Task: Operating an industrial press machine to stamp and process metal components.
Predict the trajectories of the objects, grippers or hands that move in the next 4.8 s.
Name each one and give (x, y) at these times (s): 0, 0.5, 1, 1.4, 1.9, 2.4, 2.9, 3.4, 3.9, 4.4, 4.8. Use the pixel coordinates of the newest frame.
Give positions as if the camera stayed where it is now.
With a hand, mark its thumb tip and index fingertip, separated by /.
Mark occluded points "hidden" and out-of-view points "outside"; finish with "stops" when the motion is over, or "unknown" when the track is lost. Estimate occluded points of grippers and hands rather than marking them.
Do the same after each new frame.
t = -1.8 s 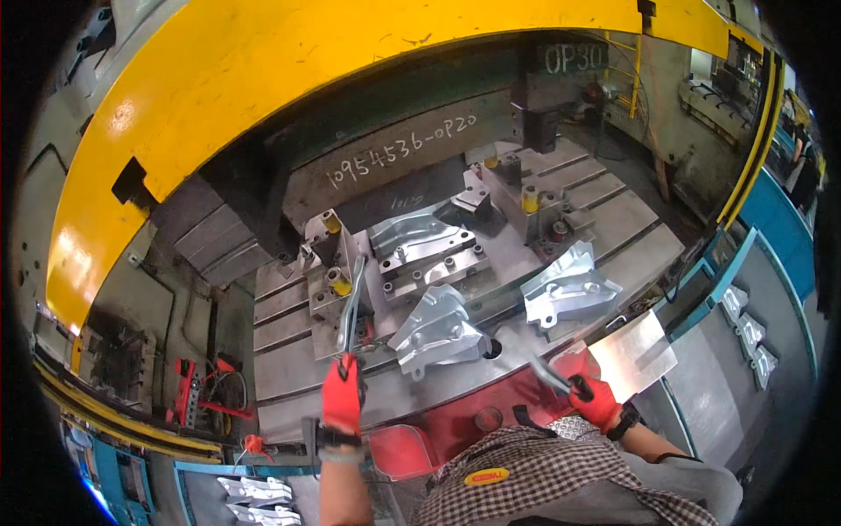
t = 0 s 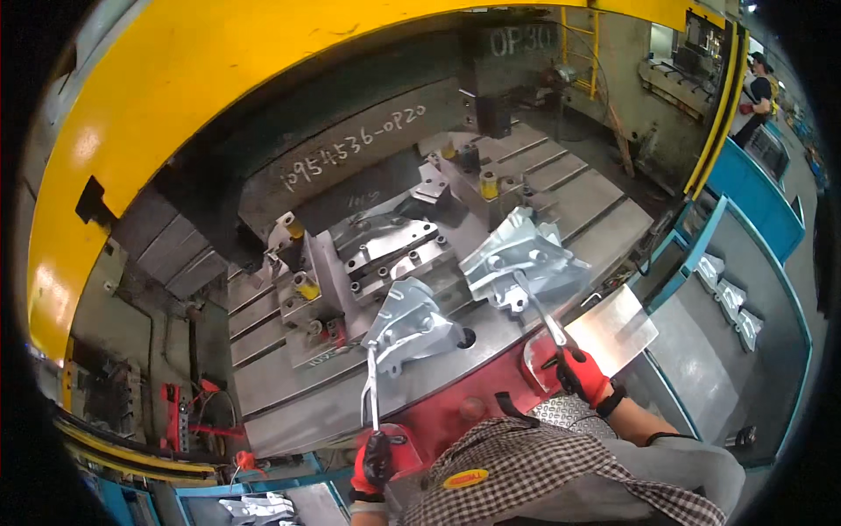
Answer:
metal gripping tongs: (371, 389) (371, 387) (378, 388) (443, 444) (449, 433) (451, 430) (441, 435) (362, 270) (365, 260) (387, 374) (379, 387)
metal gripping tongs: (543, 313) (412, 257) (415, 257) (515, 403) (519, 403) (521, 400) (521, 404) (511, 335) (511, 333) (510, 333) (552, 317)
stamped silver metal bracket: (513, 258) (373, 229) (372, 229) (372, 229) (372, 229) (372, 229) (372, 229) (372, 229) (384, 230) (399, 312) (410, 326)
left hand: (374, 437)/(388, 438) (388, 437)/(402, 435) (394, 441)/(405, 435) (426, 485)/(416, 473) (435, 466)/(424, 460) (437, 465)/(425, 457) (419, 473)/(416, 464) (360, 314)/(353, 316) (366, 297)/(361, 299) (384, 426)/(386, 424) (387, 438)/(408, 438)
right hand: (562, 349)/(553, 362) (439, 268)/(432, 285) (447, 283)/(452, 290) (558, 408)/(551, 396) (560, 398)/(555, 385) (551, 386)/(547, 373) (567, 398)/(562, 386) (543, 363)/(545, 361) (544, 362)/(545, 361) (544, 362)/(545, 362) (572, 354)/(560, 369)

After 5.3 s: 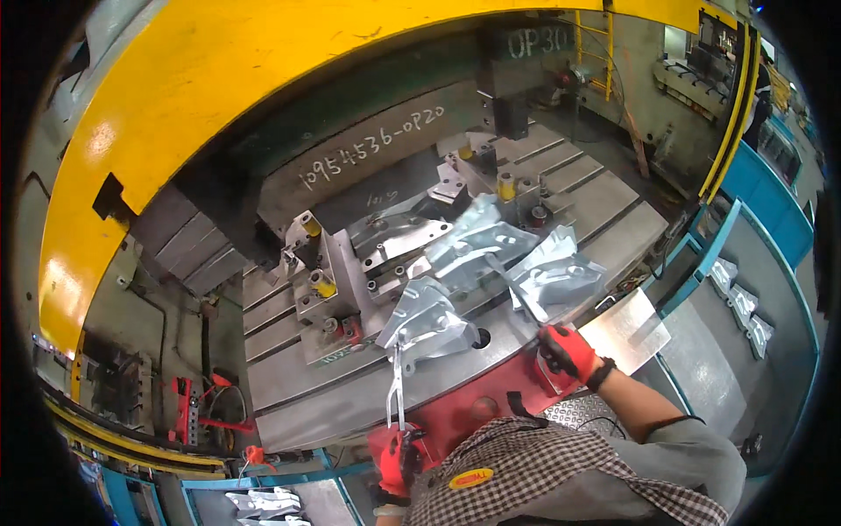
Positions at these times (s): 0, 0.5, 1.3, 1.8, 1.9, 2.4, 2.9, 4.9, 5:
metal gripping tongs: (396, 389) (398, 388) (451, 446) (461, 434) (461, 433) (460, 433) (416, 414) (375, 393) (377, 394)
metal gripping tongs: (519, 293) (429, 255) (536, 410) (533, 408) (532, 408) (530, 407) (537, 369) (555, 303) (548, 299)
stamped silver metal bracket: (478, 245) (397, 231) (424, 325) stops
stamped silver metal bracket: (559, 275) (559, 275) (559, 275) (559, 275) (559, 275) (559, 275) (559, 275) (522, 254) (510, 250)
left hand: (402, 436)/(419, 434) (410, 440)/(421, 434) (437, 476)/(425, 463) (440, 473)/(432, 470) (439, 472)/(429, 469) (441, 469)/(430, 466) (404, 454)/(406, 445) (393, 442)/(408, 437) (394, 442)/(408, 438)
right hand: (545, 331)/(542, 345) (450, 266)/(445, 281) (576, 408)/(573, 393) (571, 401)/(565, 389) (571, 401)/(565, 387) (569, 401)/(566, 387) (572, 382)/(563, 375) (579, 342)/(573, 358) (571, 336)/(565, 353)

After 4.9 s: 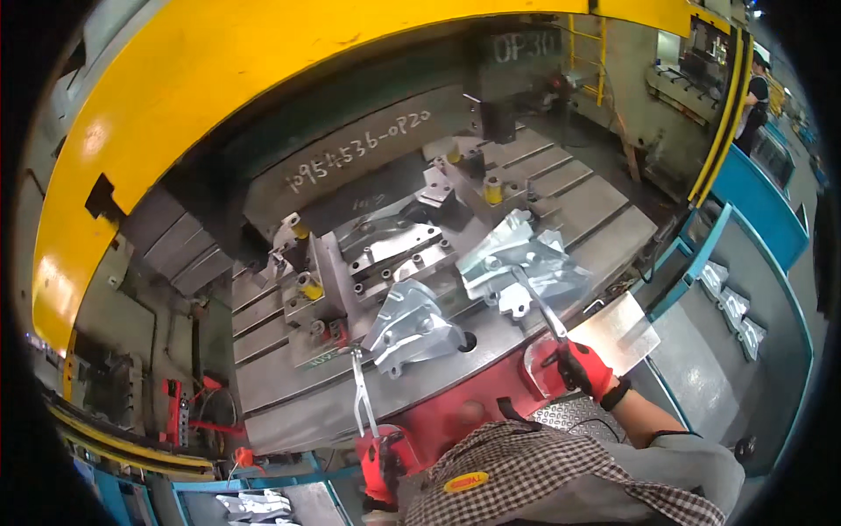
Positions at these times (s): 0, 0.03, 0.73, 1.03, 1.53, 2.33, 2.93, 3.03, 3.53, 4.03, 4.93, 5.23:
metal gripping tongs: (361, 396) (364, 397) (376, 397) (379, 399) (438, 445) (445, 436) (441, 437) (432, 432) (367, 260) (370, 280) (363, 393) (379, 393)
metal gripping tongs: (541, 306) (534, 302) (418, 255) (421, 257) (528, 415) (534, 408) (521, 410) (521, 396) (518, 334) (517, 334) (568, 319) (508, 296)
stamped silver metal bracket: (507, 258) (495, 254) (380, 233) (381, 233) (381, 233) (381, 233) (381, 233) (381, 233) (381, 233) (382, 236) (411, 327) (411, 327)
stamped silver metal bracket: (556, 280) (556, 280) (556, 280) (556, 280) (556, 280) (556, 280) (556, 280) (556, 280) (556, 280) (556, 280) (541, 275) (462, 250)
left hand: (380, 445)/(395, 439) (381, 444)/(395, 441) (397, 446)/(405, 440) (398, 445)/(405, 440) (420, 479)/(409, 468) (429, 471)/(418, 465) (424, 477)/(421, 471) (412, 474)/(412, 470) (363, 303)/(356, 306) (364, 328)/(360, 329) (381, 442)/(400, 441) (387, 440)/(403, 439)
right hand: (565, 346)/(559, 361) (558, 340)/(551, 356) (435, 266)/(432, 283) (449, 278)/(449, 286) (567, 410)/(562, 396) (559, 404)/(555, 391) (565, 403)/(560, 393) (568, 398)/(561, 390) (546, 365)/(542, 366) (545, 367)/(542, 364) (586, 352)/(574, 373) (534, 328)/(531, 347)

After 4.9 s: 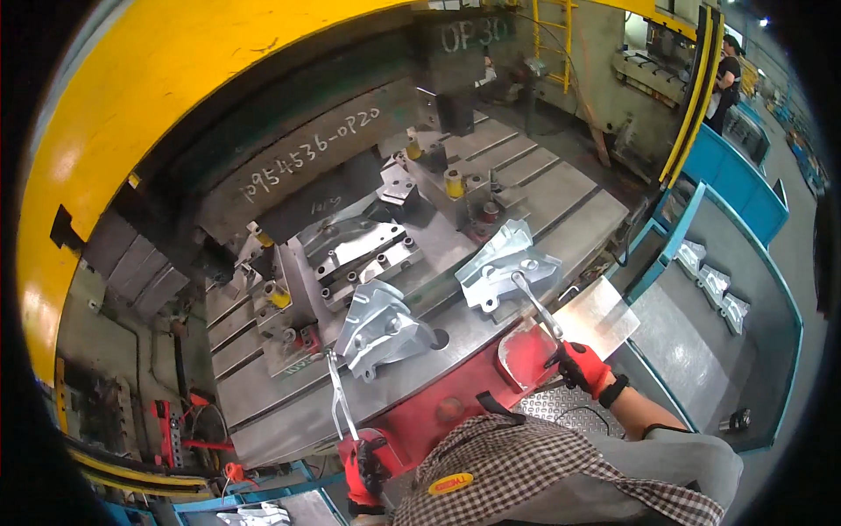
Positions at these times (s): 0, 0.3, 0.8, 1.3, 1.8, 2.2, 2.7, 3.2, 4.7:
metal gripping tongs: (340, 398) (357, 397) (359, 396) (383, 419) (417, 438) (429, 446) (428, 445) (398, 440) (365, 382)
metal gripping tongs: (540, 309) (477, 290) (383, 254) (443, 303) (502, 409) (514, 404) (515, 402) (503, 387) (491, 326)
stamped silver metal bracket: (507, 267) (427, 247) (346, 235) (345, 233) (345, 233) (345, 233) hidden hidden (373, 324)
left hand: (364, 446)/(382, 444) (370, 444)/(386, 441) (377, 446)/(385, 439) (391, 465)/(392, 458) (409, 477)/(396, 470) (409, 476)/(398, 471) (410, 477)/(398, 464) (393, 482)/(387, 476) (364, 433)/(362, 431)
right hand: (562, 342)/(552, 364) (506, 321)/(504, 340) (403, 268)/(402, 285) (483, 332)/(483, 337) (543, 402)/(535, 388) (542, 398)/(534, 387) (541, 399)/(533, 388) (550, 390)/(543, 382) (524, 354)/(521, 358)

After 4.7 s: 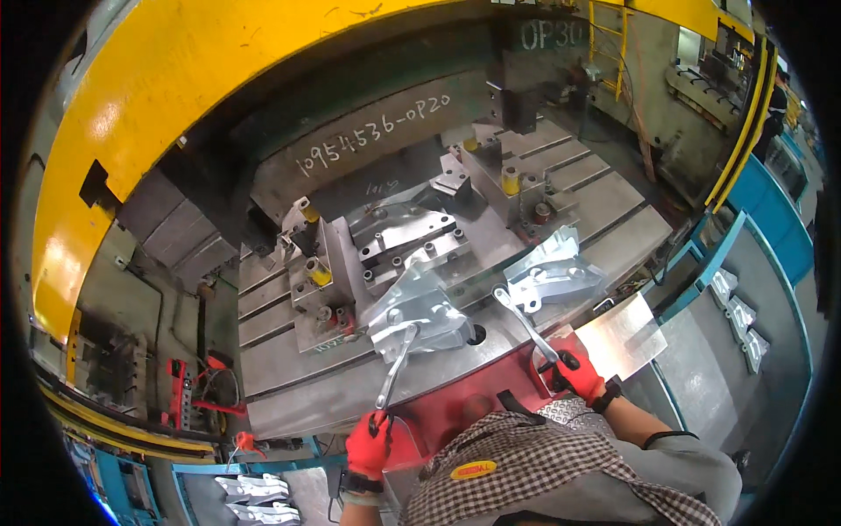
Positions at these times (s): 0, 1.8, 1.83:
metal gripping tongs: (396, 368) (412, 415) (421, 421)
metal gripping tongs: (528, 327) (486, 298) (498, 321)
left hand: (387, 420)/(385, 417) (409, 460)/(413, 458) (411, 465)/(413, 461)
right hand: (556, 361)/(552, 363) (518, 334)/(514, 335) (528, 351)/(523, 344)

